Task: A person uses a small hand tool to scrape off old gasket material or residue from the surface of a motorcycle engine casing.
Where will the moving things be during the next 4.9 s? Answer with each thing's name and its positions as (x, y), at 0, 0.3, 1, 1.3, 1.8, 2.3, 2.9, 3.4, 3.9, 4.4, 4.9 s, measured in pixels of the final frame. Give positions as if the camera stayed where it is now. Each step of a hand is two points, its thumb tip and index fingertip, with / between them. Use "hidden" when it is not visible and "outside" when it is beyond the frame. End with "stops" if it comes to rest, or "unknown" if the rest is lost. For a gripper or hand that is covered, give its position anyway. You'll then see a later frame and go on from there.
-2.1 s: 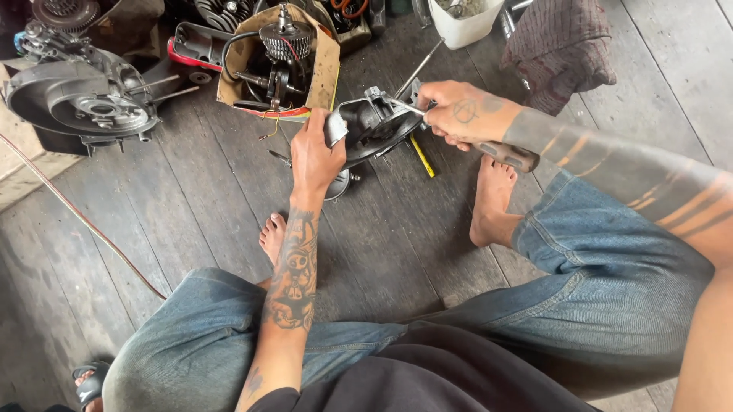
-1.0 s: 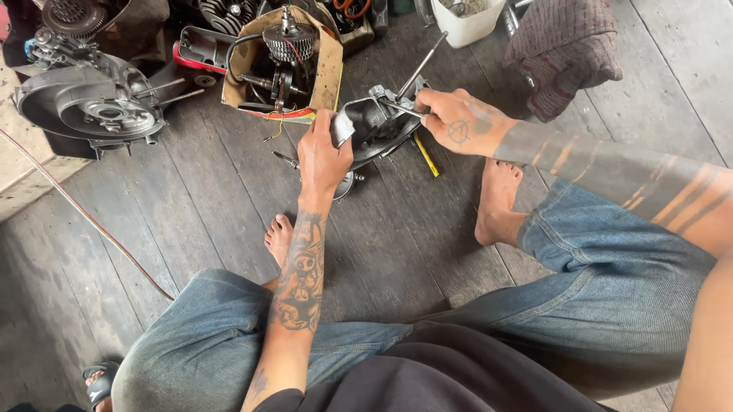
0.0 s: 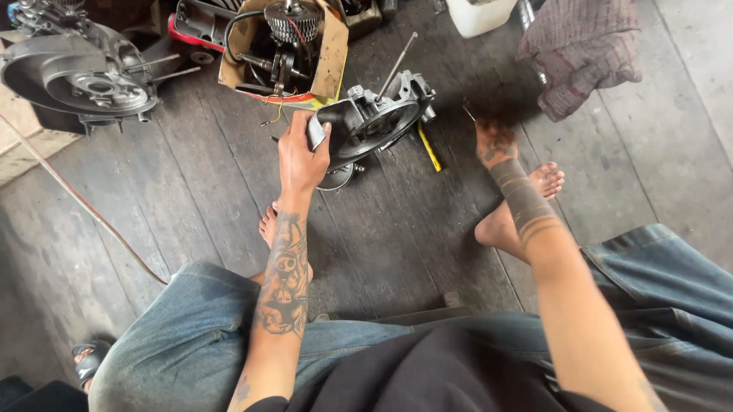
brown-handled screwdriver: (478, 124) (479, 149) stops
yellow-handled wire brush: (427, 145) (427, 145) (456, 121) (380, 102) (384, 119) (403, 139) (389, 151) (393, 138) (385, 126) (392, 129) (377, 135)
left hand: (328, 126)/(320, 122) (327, 121)/(318, 118) (325, 110)/(314, 105) (327, 118)/(318, 108) (331, 118)/(322, 111) (333, 120)/(322, 116) (333, 120)/(320, 118) (336, 125)/(325, 120) (333, 123)/(322, 121) (333, 120)/(321, 118) (325, 126)/(314, 125)
right hand: (480, 140)/(483, 127) (420, 165)/(432, 152) (468, 154)/(459, 161) (406, 144)/(395, 109) (411, 162)/(396, 130) (428, 174)/(413, 147) (410, 180)/(398, 157) (406, 172)/(399, 144) (416, 163)/(399, 135) (423, 167)/(406, 140) (407, 176)/(388, 149)

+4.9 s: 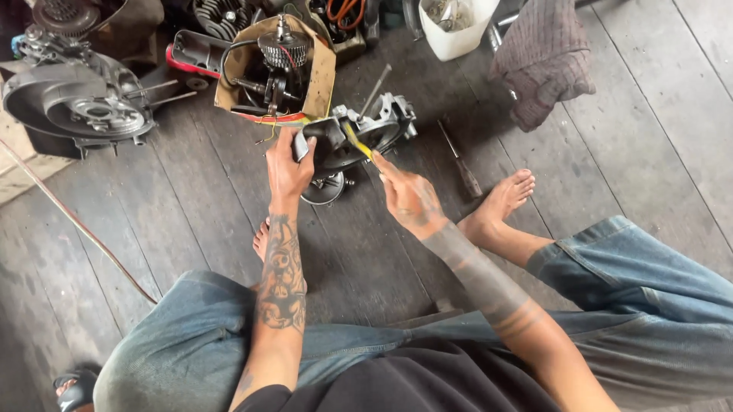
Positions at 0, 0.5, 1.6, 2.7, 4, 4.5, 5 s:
yellow-handled wire brush: (361, 145) (367, 144) (379, 201) (421, 110) (412, 131) (420, 127) (419, 113)
left hand: (313, 137)/(303, 136) (310, 140)/(303, 139) (308, 142)/(300, 142) (314, 137)/(304, 132) (311, 140)/(306, 133) (316, 140)/(309, 131) (324, 139)/(317, 130)
right hand: (390, 179)/(372, 155) (396, 168)/(381, 146) (402, 217)/(388, 198) (443, 127)/(435, 118) (433, 157)/(442, 149) (430, 142)/(438, 146) (431, 137)/(439, 142)

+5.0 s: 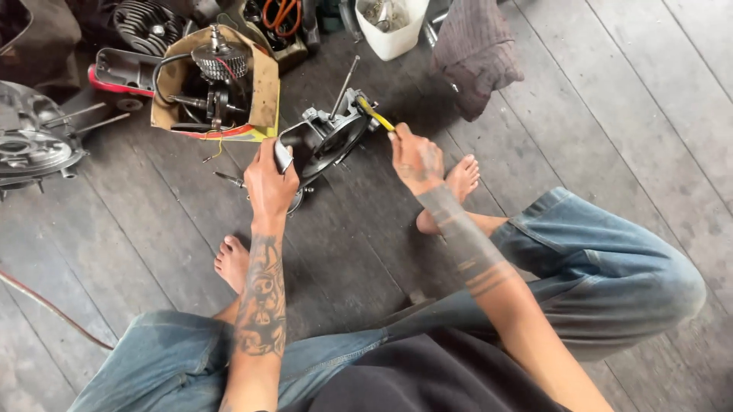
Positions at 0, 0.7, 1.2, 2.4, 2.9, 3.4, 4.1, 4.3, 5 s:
silver engine casing half: (326, 137) (325, 142) (339, 149) (317, 142) (314, 141) (316, 139) (308, 136) stops
yellow-handled wire brush: (379, 118) (404, 156) (396, 146) (393, 150) (371, 130) (373, 123) (346, 171) (319, 202) (351, 171)
left hand: (289, 151)/(281, 142) (288, 161)/(281, 154) (304, 170)/(305, 152) (277, 150)/(271, 141) (274, 148)/(269, 141) (276, 148)/(268, 137) (265, 147)/(257, 137) (262, 148)/(249, 136) (270, 153)/(255, 140)
right hand: (393, 140)/(402, 144) (409, 172)/(429, 173) (402, 162)/(422, 161) (395, 165)/(398, 168) (380, 143)/(384, 145) (379, 143)/(380, 148) (354, 184)/(361, 187) (335, 208)/(338, 210) (360, 182)/(366, 182)

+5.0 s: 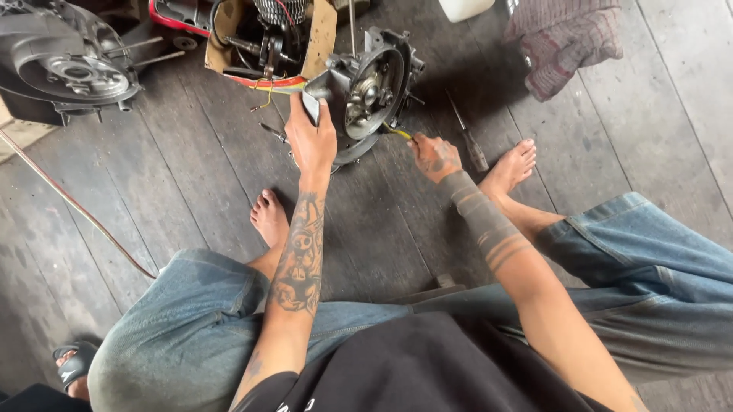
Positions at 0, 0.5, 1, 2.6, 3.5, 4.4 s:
silver engine casing half: (364, 92) (375, 102) (365, 100) (378, 102) (380, 110) (378, 108)
yellow-handled wire brush: (401, 134) (391, 142) (364, 163) (365, 40) (365, 79) (368, 81)
left hand: (322, 105)/(308, 89) (335, 104)/(331, 104) (320, 97)/(304, 93) (375, 120)/(344, 106) (378, 118)/(342, 109) (384, 121)/(348, 112)
right hand: (409, 148)/(415, 149) (398, 153)/(405, 152) (373, 173)/(376, 184) (383, 15)/(393, 10) (377, 49)/(385, 43) (384, 58)/(393, 48)

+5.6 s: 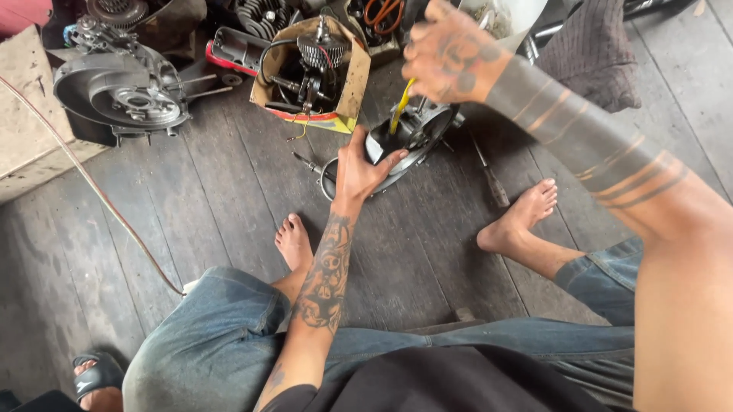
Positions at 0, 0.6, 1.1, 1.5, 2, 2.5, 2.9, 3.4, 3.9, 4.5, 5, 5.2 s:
silver engine casing half: (412, 134) (407, 133) (406, 132) (398, 132) (388, 138) (394, 140) (390, 139) (397, 134) (396, 133) (398, 131) (397, 140) (398, 144)
yellow-handled wire brush: (402, 104) (403, 114) (419, 23) (451, 119) (379, 165) (375, 161) (365, 166) (383, 149) (381, 152) (380, 144) (387, 164) (382, 156)
left hand: (405, 154)/(375, 140) (406, 155)/(374, 144) (401, 155)/(376, 135) (377, 135)/(366, 134) (343, 145)/(344, 136) (347, 149)/(355, 137) (344, 151)/(353, 136) (353, 152)/(361, 135) (354, 154)/(359, 138) (390, 152)/(366, 134) (382, 150)/(366, 138) (384, 152)/(367, 139)
right hand: (412, 84)/(426, 78) (412, 100)/(419, 94) (492, 25)/(464, 11) (465, 152)/(462, 123) (400, 198)/(390, 170) (395, 189)/(385, 164) (391, 193)/(379, 172) (408, 180)/(395, 162) (404, 183)/(391, 168) (403, 186)/(392, 161) (407, 187)/(397, 165) (403, 182)/(394, 158)

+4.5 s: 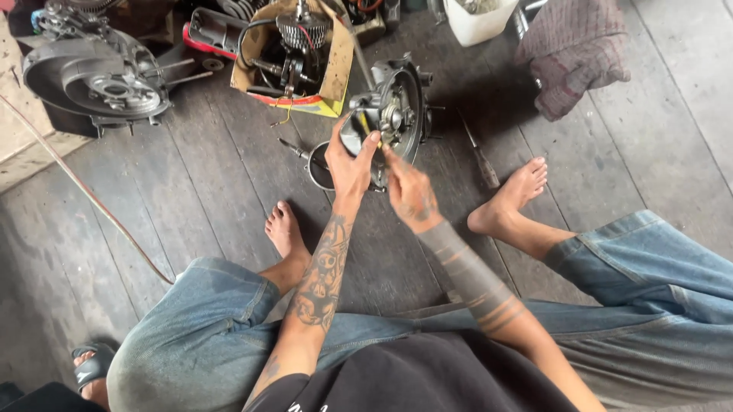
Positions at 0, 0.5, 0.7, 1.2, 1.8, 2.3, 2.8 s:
silver engine casing half: (386, 117) (386, 126) (387, 130) (401, 129) (425, 125) (427, 129) (427, 132)
yellow-handled wire brush: (369, 130) (377, 151) (371, 143) (393, 94) (450, 136) (432, 141) (428, 141)
left hand: (379, 139)/(353, 120) (371, 137)/(354, 125) (373, 139)/(355, 126) (408, 156)/(384, 129) (417, 164)/(400, 135) (411, 169)/(403, 137) (411, 172)/(404, 141)
right hand: (394, 174)/(382, 148) (398, 174)/(387, 152) (394, 169)/(383, 145) (417, 136)/(406, 109) (479, 147)/(471, 134) (447, 142)/(451, 134) (445, 137)/(451, 129)

